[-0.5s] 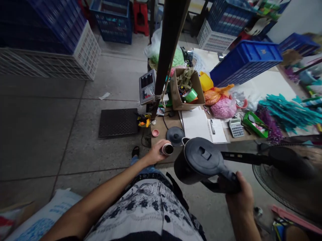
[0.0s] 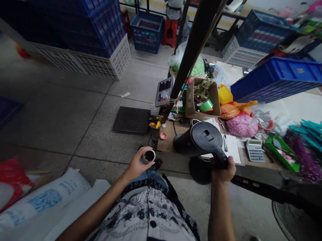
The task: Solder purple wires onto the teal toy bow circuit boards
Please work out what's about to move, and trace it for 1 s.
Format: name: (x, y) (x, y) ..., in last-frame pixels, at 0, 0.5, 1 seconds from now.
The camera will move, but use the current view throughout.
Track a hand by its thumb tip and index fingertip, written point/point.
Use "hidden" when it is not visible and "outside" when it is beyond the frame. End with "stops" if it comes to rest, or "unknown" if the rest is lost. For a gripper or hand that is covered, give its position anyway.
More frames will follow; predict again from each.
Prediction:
small open thermos bottle: (148, 157) (145, 152) (127, 143)
left hand: (153, 161)/(152, 150) (149, 156)/(148, 145) (133, 148)/(131, 138)
right hand: (231, 157)/(222, 156) (221, 157)/(215, 156) (225, 169)/(213, 164)

